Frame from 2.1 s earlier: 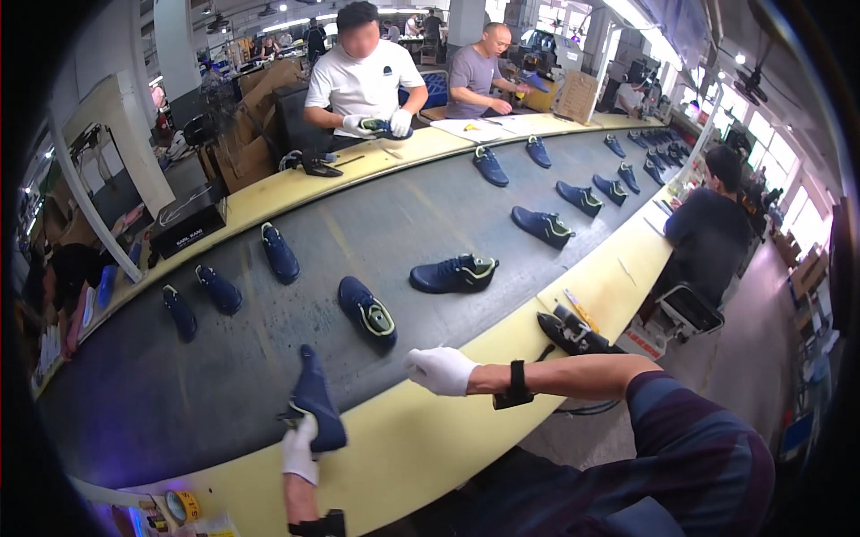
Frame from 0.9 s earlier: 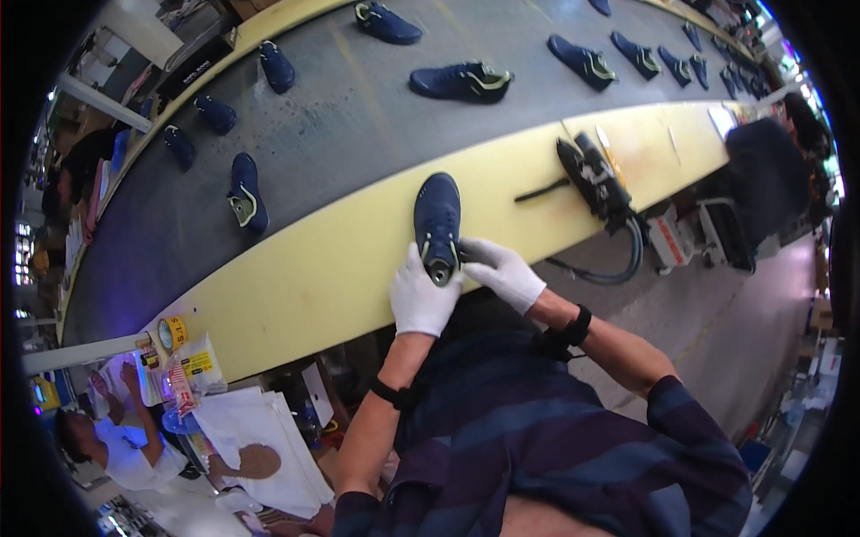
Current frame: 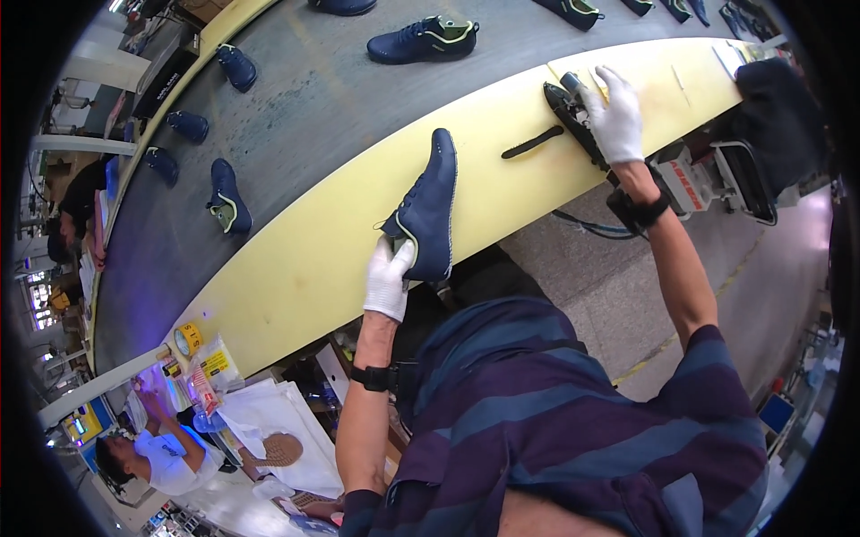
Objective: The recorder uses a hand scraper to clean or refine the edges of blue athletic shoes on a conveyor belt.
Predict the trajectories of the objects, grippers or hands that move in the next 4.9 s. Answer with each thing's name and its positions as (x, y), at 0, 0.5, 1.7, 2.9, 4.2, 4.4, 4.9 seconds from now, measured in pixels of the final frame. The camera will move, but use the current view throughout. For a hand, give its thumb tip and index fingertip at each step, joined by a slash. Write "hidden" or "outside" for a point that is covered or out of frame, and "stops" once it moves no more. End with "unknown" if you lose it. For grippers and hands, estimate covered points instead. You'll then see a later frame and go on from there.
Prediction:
navy athletic shoe with lime trim: (426, 211) (451, 192) (449, 189) (490, 180) stops
black handheld iron-shaped tool with hose: (580, 118) (551, 149) (523, 217) (542, 215) (533, 216) (528, 206) (536, 215)
left hand: (409, 243)/(410, 226) (451, 233)/(435, 220) (449, 233)/(436, 223) (483, 242)/(464, 226) (464, 241)/(457, 231) (469, 240)/(459, 228) (473, 240)/(460, 225)
right hand: (580, 92)/(588, 75) (518, 155)/(534, 143) (498, 222)/(517, 214) (516, 221)/(537, 215) (514, 234)/(534, 227) (508, 226)/(529, 217) (515, 235)/(536, 224)

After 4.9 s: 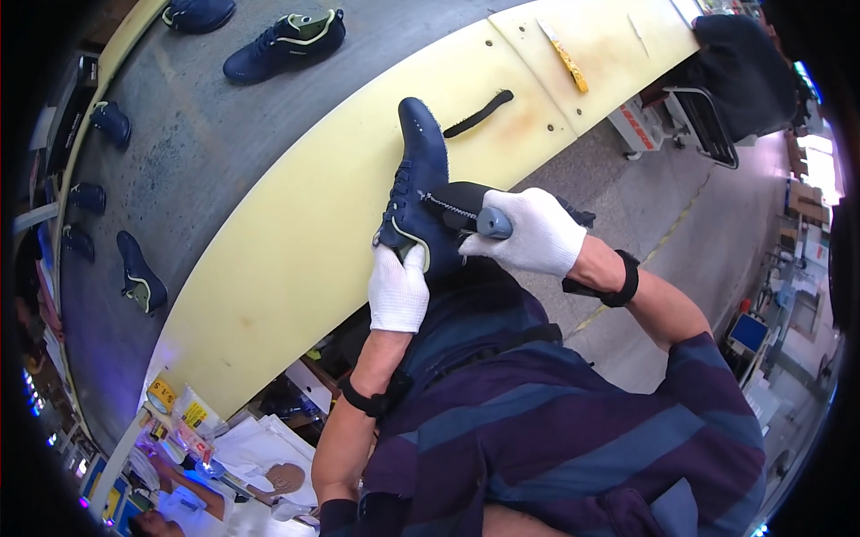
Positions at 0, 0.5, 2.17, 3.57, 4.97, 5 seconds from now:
navy athletic shoe with lime trim: (419, 188) (416, 189) (400, 165) (405, 149) (411, 172) (409, 172)
black handheld iron-shaped tool with hose: (486, 219) (496, 219) (533, 68) (567, 85) (526, 58) (521, 59)
left hand: (415, 247)/(397, 229) (408, 250)/(397, 237) (409, 231)/(356, 194) (404, 219)/(393, 206) (420, 226)/(378, 211) (419, 226)/(378, 211)
right hand: (465, 250)/(488, 229) (473, 248)/(495, 230) (491, 65)/(510, 68) (395, 213)/(395, 209) (505, 47)/(519, 35) (499, 52)/(514, 40)

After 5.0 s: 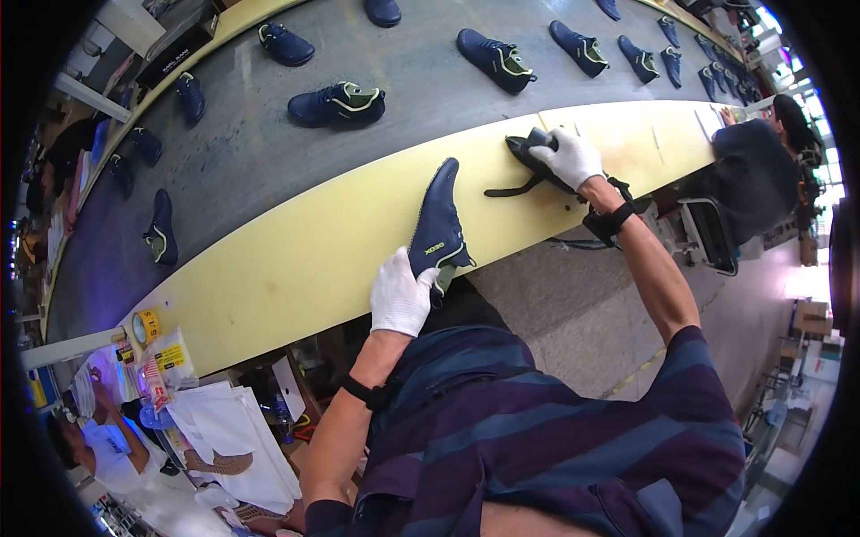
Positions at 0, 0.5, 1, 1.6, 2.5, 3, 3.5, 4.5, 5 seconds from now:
navy athletic shoe with lime trim: (438, 226) (438, 220) (443, 223) (458, 210) (464, 202) (463, 199) (244, 157) (213, 160) (213, 160)
navy athletic shoe with lime trim: (336, 106) (336, 106) (336, 106) (336, 106) (336, 106) (336, 106) (336, 106) (343, 70) (433, 28)
black handheld iron-shaped tool with hose: (547, 158) (459, 218) (538, 181) (595, 151) (590, 159) (569, 187) (568, 158) (574, 141) (579, 141)
left hand: (432, 272)/(404, 249) (438, 272)/(410, 256) (436, 261)/(404, 251) (439, 194)/(472, 239) (437, 192)/(489, 217) (445, 190)/(491, 219) (231, 177)/(265, 165) (351, 100)/(321, 81) (401, 53)/(428, 60)
right hand: (533, 151)/(548, 144) (444, 246)/(462, 223) (518, 189)/(529, 180) (527, 202)/(528, 177) (572, 151)/(580, 147) (548, 195)/(566, 177) (559, 129)/(567, 123) (546, 122)/(560, 124) (554, 120)/(566, 123)

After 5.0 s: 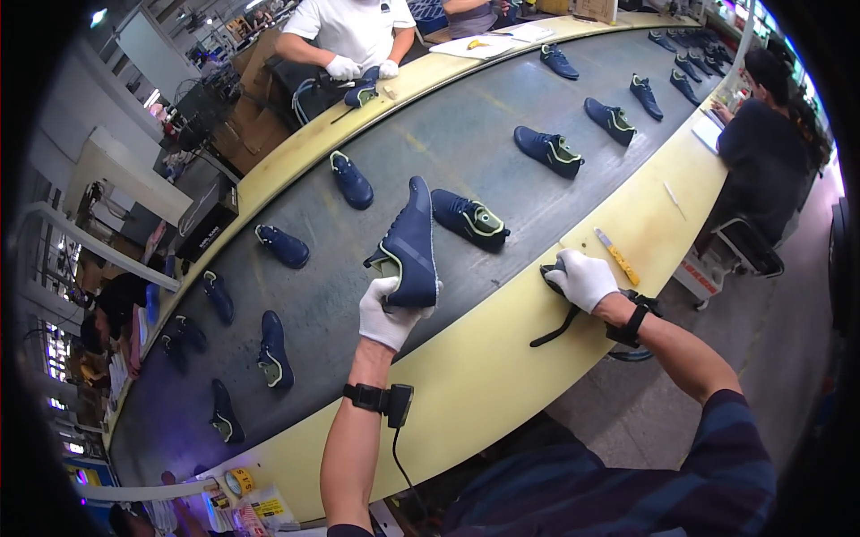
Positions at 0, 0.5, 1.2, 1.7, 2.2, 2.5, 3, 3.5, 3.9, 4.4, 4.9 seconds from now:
navy athletic shoe with lime trim: (408, 246) (448, 339) (477, 370) (494, 364) (494, 365) (495, 364) (495, 365) (501, 373) (500, 367) (508, 370) (518, 369)
black handheld iron-shaped tool with hose: (580, 286) (611, 300) (611, 300) (611, 300) (611, 300) (611, 300) (611, 300) (597, 293) (593, 324) (547, 380) (556, 381)
left hand: (391, 279)/(419, 266) (430, 365)/(459, 343) (464, 401)/(475, 387) (493, 401)/(480, 390) (495, 402)/(477, 389) (494, 401)/(478, 388) (494, 405)/(475, 382) (506, 405)/(496, 403) (506, 398)/(491, 388) (512, 401)/(502, 391) (523, 404)/(512, 392)
right hand: (553, 271)/(566, 265) (538, 286)/(539, 272) (512, 370)/(510, 363) (529, 365)/(535, 364) (529, 369)/(533, 367) (529, 367)/(533, 366) (531, 369)/(536, 368) (574, 278)/(584, 267) (568, 324)/(582, 310) (529, 382)/(537, 369) (531, 379)/(541, 370)

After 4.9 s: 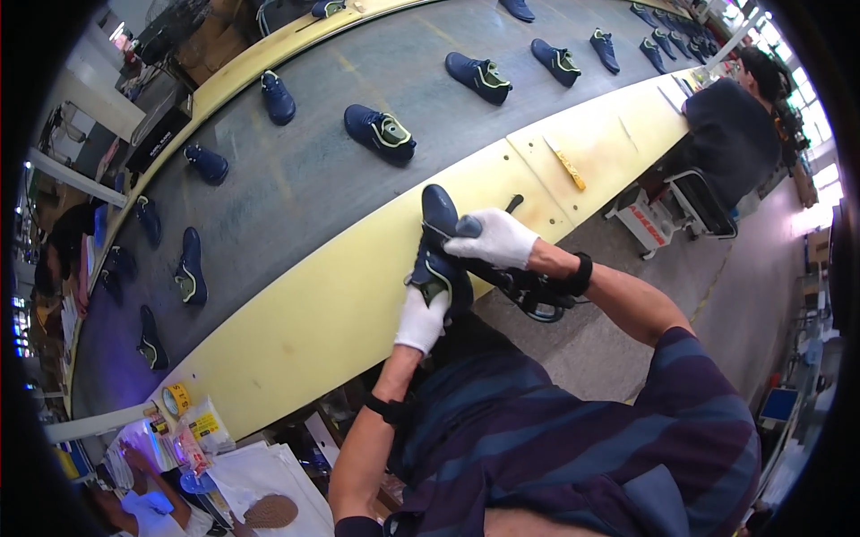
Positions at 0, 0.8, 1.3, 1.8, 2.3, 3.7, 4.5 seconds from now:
navy athletic shoe with lime trim: (441, 252) (457, 264) (464, 262) (463, 260) (465, 257) (474, 249) (481, 243)
black handheld iron-shaped tool with hose: (478, 252) (497, 259) (527, 284) (507, 259) (513, 264) (551, 262) (553, 266)
left hand: (446, 295)/(435, 284) (459, 312)/(453, 306) (460, 302)/(449, 301) (458, 303)/(447, 298) (461, 301)/(451, 292) (469, 290)/(457, 285) (475, 281)/(462, 276)
right hand: (451, 249)/(463, 247) (477, 264)/(485, 261) (508, 282)/(517, 278) (490, 277)/(503, 272) (498, 283)/(511, 276) (531, 278)/(542, 275) (538, 291)/(551, 284)

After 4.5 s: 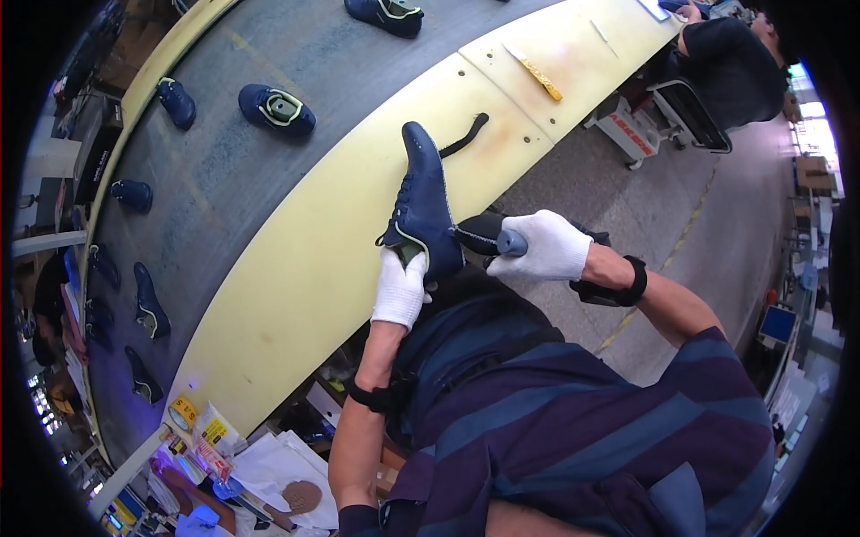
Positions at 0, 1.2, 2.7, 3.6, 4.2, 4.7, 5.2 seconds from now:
navy athletic shoe with lime trim: (423, 204) (437, 189) (425, 220) (446, 199) (456, 236) (423, 209) (396, 232)
black handheld iron-shaped tool with hose: (508, 240) (531, 112) (550, 85) stops
left hand: (420, 254)/(408, 245) (439, 242)/(428, 233) (429, 225)/(423, 230) (454, 279)/(403, 228) (432, 257)/(473, 244) (378, 237)/(404, 209) (343, 239)/(390, 208)
right hand: (491, 272)/(511, 254) (498, 118)/(514, 115) (439, 229)/(432, 215) (453, 165)/(418, 165) (444, 164)/(417, 182) (460, 149)/(432, 154) (472, 213)/(455, 202)

